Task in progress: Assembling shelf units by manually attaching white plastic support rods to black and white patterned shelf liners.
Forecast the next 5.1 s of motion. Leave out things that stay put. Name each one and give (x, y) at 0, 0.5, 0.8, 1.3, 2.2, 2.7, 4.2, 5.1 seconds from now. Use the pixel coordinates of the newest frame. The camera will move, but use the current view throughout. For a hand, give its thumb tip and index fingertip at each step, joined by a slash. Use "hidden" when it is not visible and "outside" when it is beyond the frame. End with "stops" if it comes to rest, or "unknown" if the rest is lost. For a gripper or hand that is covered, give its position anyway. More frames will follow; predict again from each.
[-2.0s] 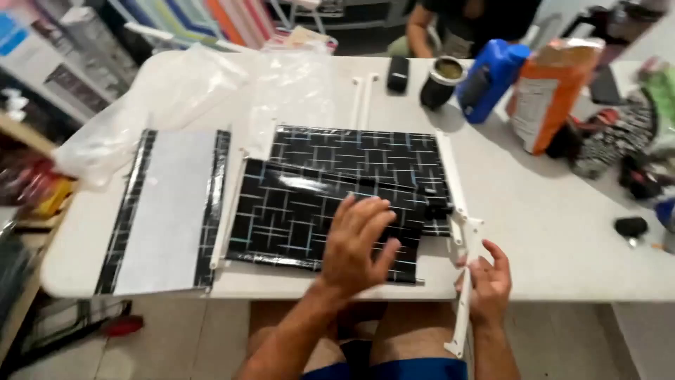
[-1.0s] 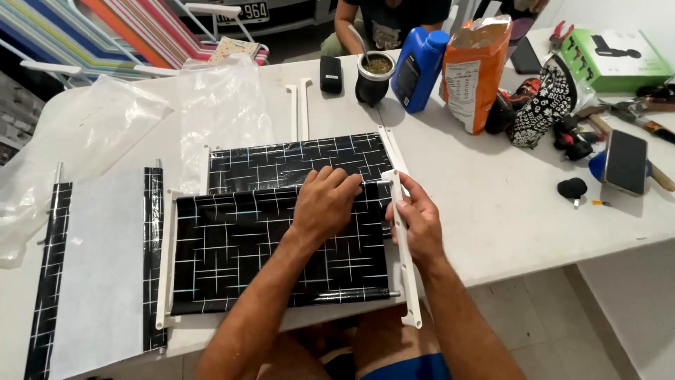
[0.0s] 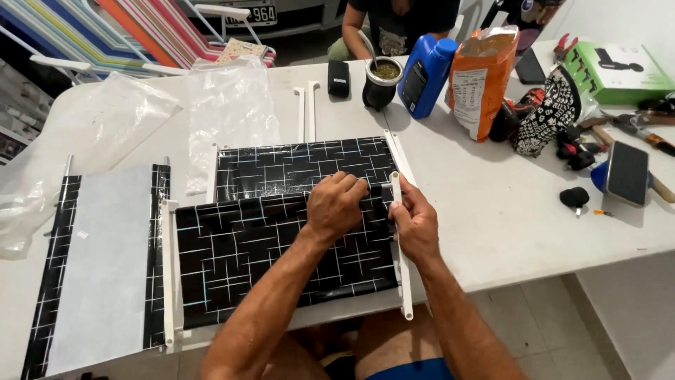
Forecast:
black patterned shelf panel with white side support: (283, 256) (276, 256) (284, 256) (284, 264) (273, 271) (277, 259) (290, 245) (340, 272)
white plastic support rod: (402, 246) (395, 266) (399, 262) (404, 263) (399, 241) (401, 239) (401, 231) (488, 241)
left hand: (362, 187)/(364, 193) (373, 261)/(363, 273) (388, 305)/(389, 284) (401, 308)/(401, 299) (398, 313)/(403, 302) (402, 303)/(401, 295) (398, 297)/(393, 296) (180, 321)/(200, 326)
right hand: (396, 204)/(398, 173) (386, 273)/(409, 238) (396, 281)/(415, 252) (405, 286)/(394, 274) (407, 256)/(395, 252) (406, 256)/(397, 255) (407, 252)/(398, 246) (490, 271)/(467, 271)

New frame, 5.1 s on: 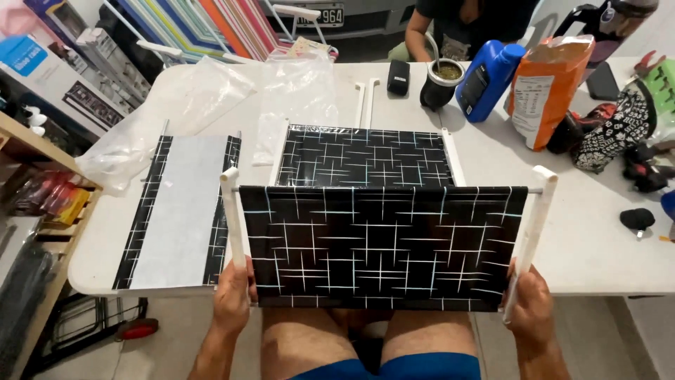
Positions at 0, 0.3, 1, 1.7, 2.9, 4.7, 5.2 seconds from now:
black patterned shelf panel with white side support: (380, 249) (389, 253) (396, 254) (366, 157) (422, 242) (361, 170) (361, 170)
white plastic support rod: (529, 243) (542, 236) (536, 273) (370, 76) (596, 242) (452, 170) (452, 170)
left hand: (240, 266)/(254, 275) (255, 271)/(270, 286) (255, 262)/(280, 272) (308, 220)/(307, 212) (252, 242)/(208, 226) (357, 286)/(360, 284) unknown
right hand: (527, 272)/(503, 270) (534, 272)/(513, 287) (535, 288)/(507, 280) (474, 246)/(478, 238) (574, 288)/(571, 290) (388, 271)/(390, 268) (384, 270)/(385, 268)

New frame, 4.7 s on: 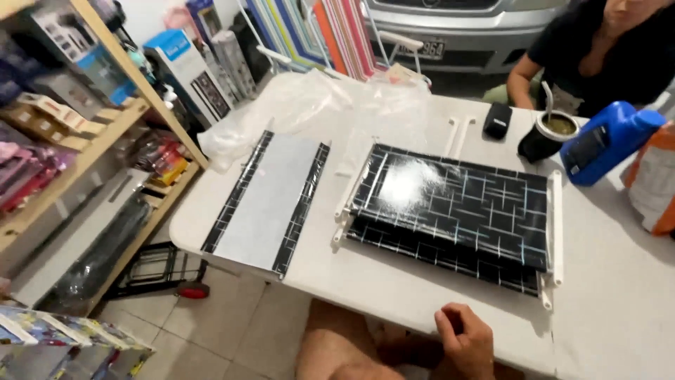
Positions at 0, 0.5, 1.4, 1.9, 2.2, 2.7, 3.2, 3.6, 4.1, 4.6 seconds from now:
black patterned shelf liner with gray backing: (269, 201) (269, 201) (269, 201) (269, 201) (269, 201) (269, 201) (256, 195) (249, 195) (307, 130) (397, 202)
white plastic support rod: (450, 137) (450, 137) (450, 137) (450, 137) (422, 134) (425, 104) (461, 284) (445, 304) (449, 316) (458, 324)
white plastic support rod: (463, 137) (463, 137) (463, 137) (463, 137) (431, 127) (433, 99) (475, 292) (457, 319) (461, 331) (471, 330)
right hand: (434, 315)/(436, 313) (430, 313)/(432, 312) (428, 312)/(430, 314) (427, 137)/(446, 142) (423, 146)/(434, 144) (432, 134)/(434, 131) (456, 309)/(449, 301) (438, 310)/(433, 303) (438, 319)/(434, 310) (446, 321)/(443, 314)

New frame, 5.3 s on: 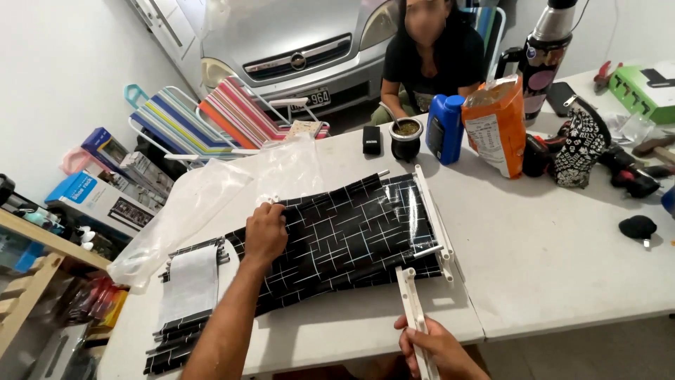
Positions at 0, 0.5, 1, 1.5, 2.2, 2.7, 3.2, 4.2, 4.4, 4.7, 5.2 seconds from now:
black patterned shelf liner with gray backing: (316, 243) (322, 256) (320, 266) (320, 266) (314, 279) (300, 284) (306, 248) stops
white plastic support rod: (411, 327) (448, 367) (440, 321) (434, 329) (450, 296) (435, 295) (400, 236) stops
white plastic support rod: (422, 325) (466, 370) (456, 327) (449, 329) (457, 262) (440, 259) (491, 264) (482, 304) stops
left hand: (281, 216)/(284, 209) (295, 228)/(295, 218) (388, 303)/(390, 294) (420, 293)/(418, 304) (365, 245)/(367, 237) (352, 243)/(356, 253) (335, 212)/(325, 187) (365, 327)/(363, 328) stops
right hand: (405, 328)/(397, 328) (449, 367)/(433, 362) (439, 326)/(418, 318) (423, 322)/(414, 305) (438, 252)/(440, 224) (415, 256)/(420, 225) (470, 239)/(468, 234) (466, 277)/(466, 267) stops

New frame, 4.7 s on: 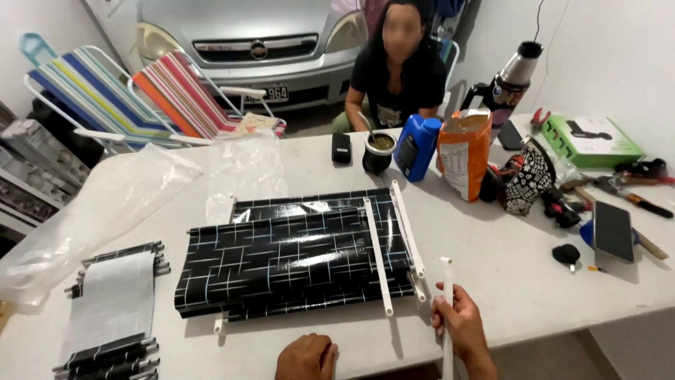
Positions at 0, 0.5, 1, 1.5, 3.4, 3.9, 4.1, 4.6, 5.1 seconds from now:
white plastic support rod: (447, 320) (443, 316) (439, 323) (434, 319) (435, 271) (428, 280) (440, 289) (449, 315) (449, 315)
right hand: (438, 298)/(435, 286) (440, 297)/(438, 287) (438, 299)/(437, 288) (439, 297)/(438, 287) (451, 311)/(455, 300) (444, 289)/(441, 280) (447, 275)/(450, 261) (395, 303)/(399, 293) (386, 293)/(376, 295)

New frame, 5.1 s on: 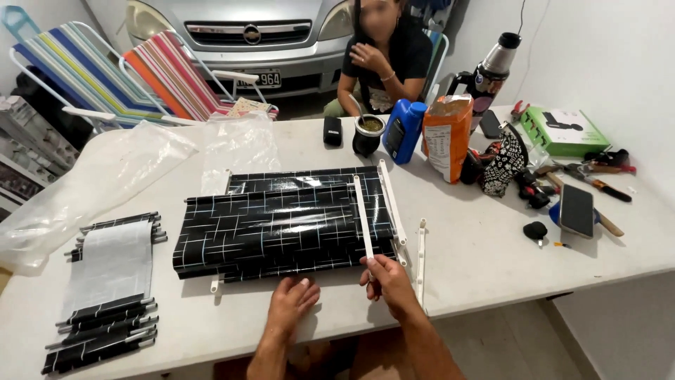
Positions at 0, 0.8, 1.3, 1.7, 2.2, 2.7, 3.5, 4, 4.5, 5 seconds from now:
black patterned shelf liner with gray backing: (269, 232) (273, 239) (267, 240) (268, 231) (263, 235) (251, 231) (229, 243) (243, 173) (357, 230) (355, 235)
white plastic support rod: (365, 230) (373, 235) (377, 231) (413, 241) (412, 235) (381, 226) (385, 222) (362, 263) (327, 303) (322, 297)
left hand: (306, 281)/(291, 278) (320, 280)/(317, 275) (323, 286)/(314, 272) (315, 268)/(295, 254) (341, 268)/(338, 288) (329, 277)/(328, 277) (337, 289)/(335, 286) (310, 289)/(303, 278) (285, 279)/(278, 277) (284, 280)/(276, 283)
right hand: (370, 259)/(360, 262) (382, 266)/(369, 264) (393, 276)/(378, 268) (439, 314)/(413, 295) (431, 299)/(409, 287) (396, 271)/(384, 269) (391, 273)/(379, 276) (401, 280)/(401, 268) (389, 267)/(391, 256) (387, 264)/(391, 262)

